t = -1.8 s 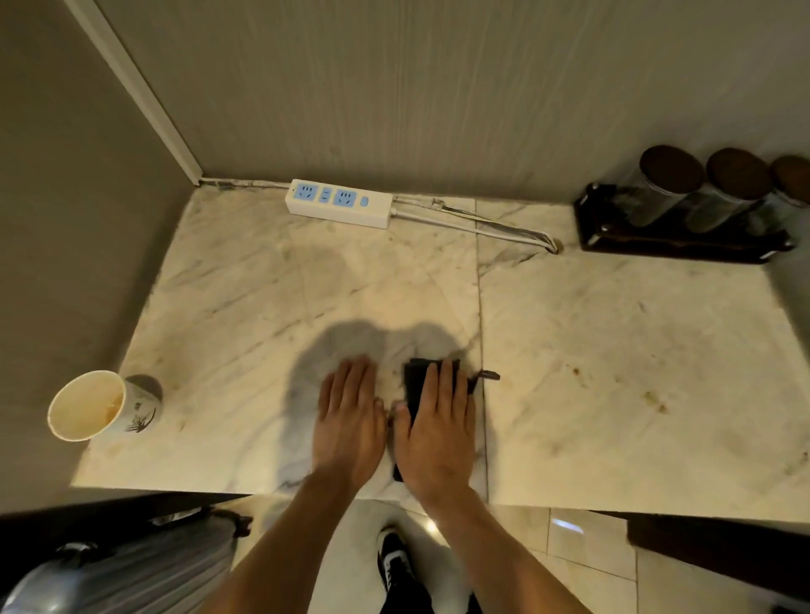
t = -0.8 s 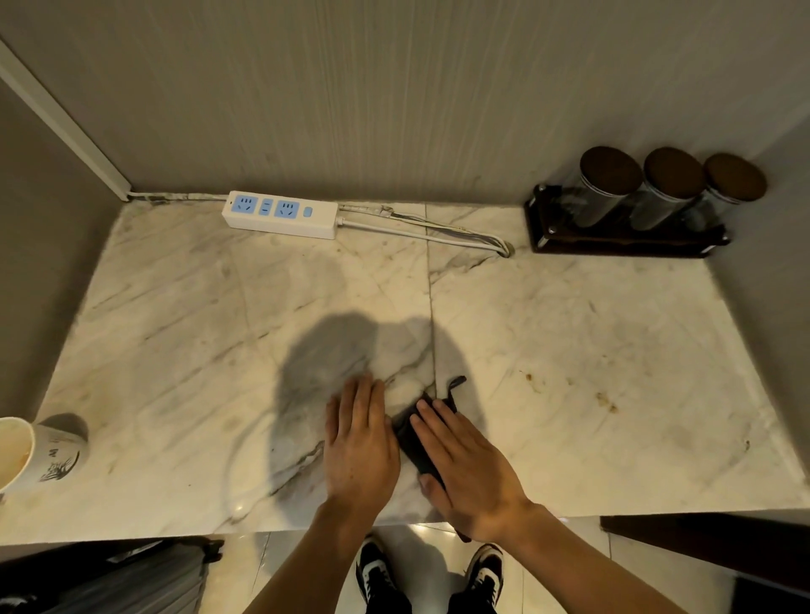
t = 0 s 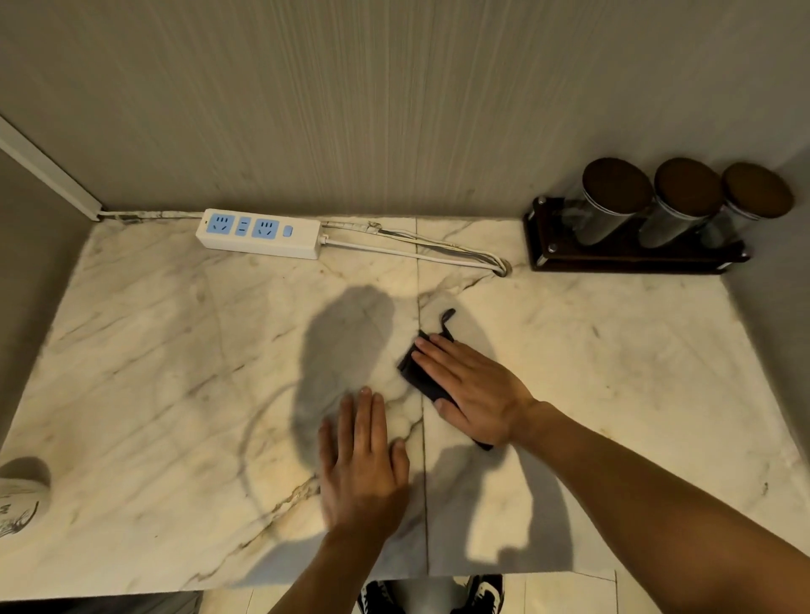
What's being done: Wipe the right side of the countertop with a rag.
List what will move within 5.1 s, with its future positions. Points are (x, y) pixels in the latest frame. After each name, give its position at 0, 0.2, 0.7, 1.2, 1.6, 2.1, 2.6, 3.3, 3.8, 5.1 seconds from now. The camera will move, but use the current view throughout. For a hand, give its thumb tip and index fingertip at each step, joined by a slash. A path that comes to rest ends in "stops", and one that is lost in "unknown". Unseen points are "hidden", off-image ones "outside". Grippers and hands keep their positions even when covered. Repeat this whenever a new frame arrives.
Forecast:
dark folded rag: (433, 382) (430, 354) (451, 304) (477, 325) (486, 368) (498, 443) (503, 497) (517, 458) (514, 397) (561, 336)
left hand: (396, 440)/(372, 402) (398, 440)/(373, 401) (397, 442)/(373, 399) (396, 442)/(374, 402) (397, 442)/(372, 400) (399, 441)/(373, 399) (413, 435)/(390, 396) (449, 433)/(421, 392) stops
right hand: (436, 395)/(420, 347) (432, 364)/(420, 317) (446, 307)/(460, 269) (465, 328)/(500, 299) (472, 373)/(511, 341) (481, 447)/(523, 412) (491, 510)/(506, 451) (515, 472)/(498, 414) (514, 408)/(498, 357) (547, 335)/(586, 312)

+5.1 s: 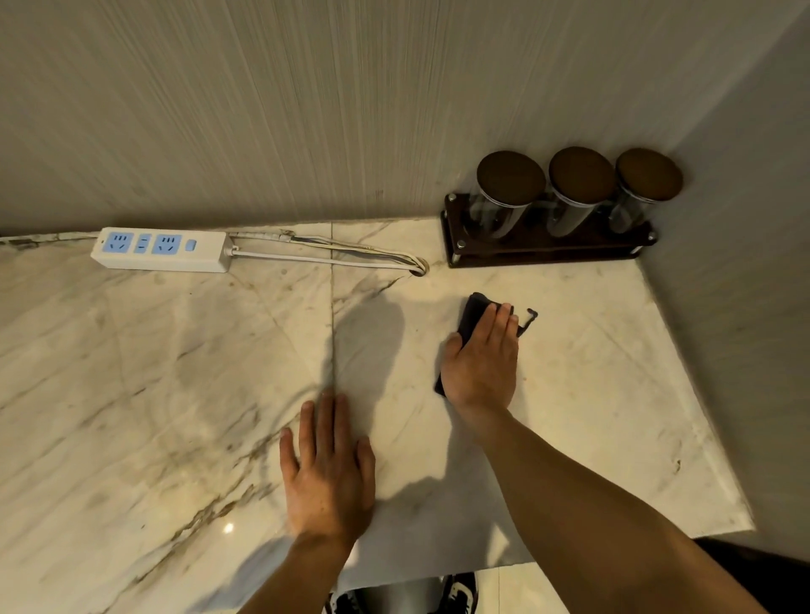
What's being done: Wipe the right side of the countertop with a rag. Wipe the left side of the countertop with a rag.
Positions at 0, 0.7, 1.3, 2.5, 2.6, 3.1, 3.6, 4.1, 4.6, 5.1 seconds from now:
dark folded rag: (470, 332) (477, 425) (482, 481) (494, 415) (493, 400) (488, 351) (495, 309) (519, 304) (536, 347) (557, 410)
left hand: (360, 443)/(337, 405) (361, 439)/(337, 397) (386, 435)/(363, 397) (430, 425)/(393, 387) (431, 425)/(393, 387) (423, 426)/(389, 393) (422, 428)/(389, 392) (423, 424)/(388, 390) stops
right hand: (461, 332)/(499, 306) (468, 434)/(507, 400) (473, 489)/(499, 440) (498, 424)/(477, 374) (497, 410)/(475, 361) (487, 358)/(472, 310) (489, 311)/(496, 269) (512, 308)/(543, 279) (530, 351)/(568, 323) (548, 416)/(590, 386)

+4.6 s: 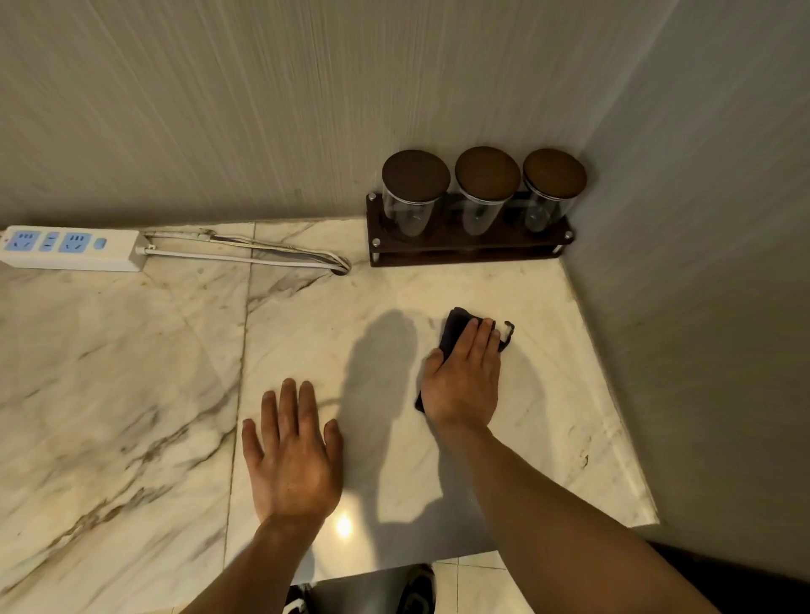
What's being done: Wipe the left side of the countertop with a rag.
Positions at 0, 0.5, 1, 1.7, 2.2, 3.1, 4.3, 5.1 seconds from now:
dark folded rag: (451, 344) (465, 407) (475, 462) (496, 470) (495, 396) (499, 303) (559, 371) (612, 497)
left hand: (328, 423)/(300, 386) (328, 422)/(298, 384) (328, 428)/(303, 389) (388, 414)/(357, 375) (392, 412)/(359, 375) (388, 415)/(356, 381) (391, 410)/(359, 372) (362, 443)/(340, 398)
right hand: (443, 349)/(482, 320) (456, 412)/(499, 382) (469, 469)/(495, 420) (495, 480)/(482, 420) (498, 406)/(480, 355) (493, 305)/(500, 264) (550, 373)/(589, 347) (590, 518)/(637, 496)

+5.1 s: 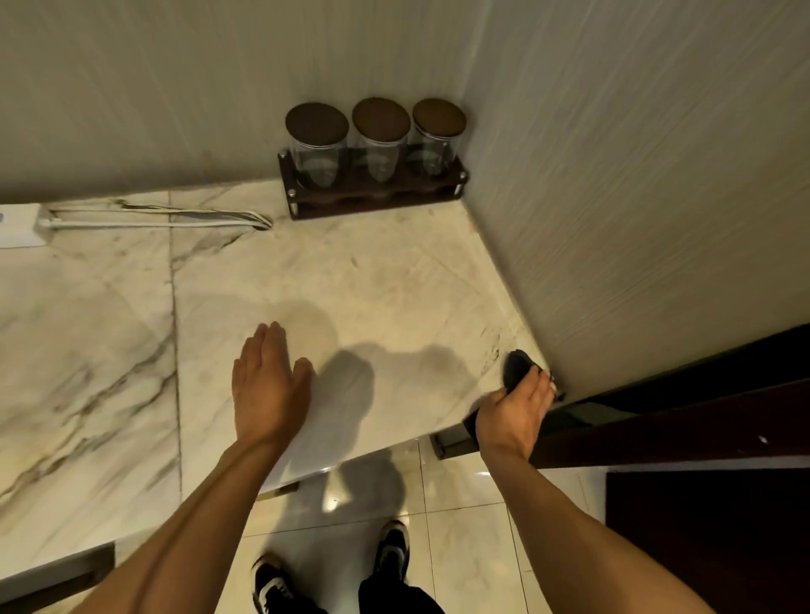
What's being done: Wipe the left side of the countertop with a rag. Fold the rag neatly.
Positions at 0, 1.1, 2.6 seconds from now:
dark folded rag: (519, 376) (334, 601) (112, 446)
left hand: (300, 365)/(275, 331) (281, 529)/(293, 530) (65, 498)/(58, 507)
right hand: (504, 396)/(537, 371) (353, 526)/(297, 578) (122, 388)/(128, 376)

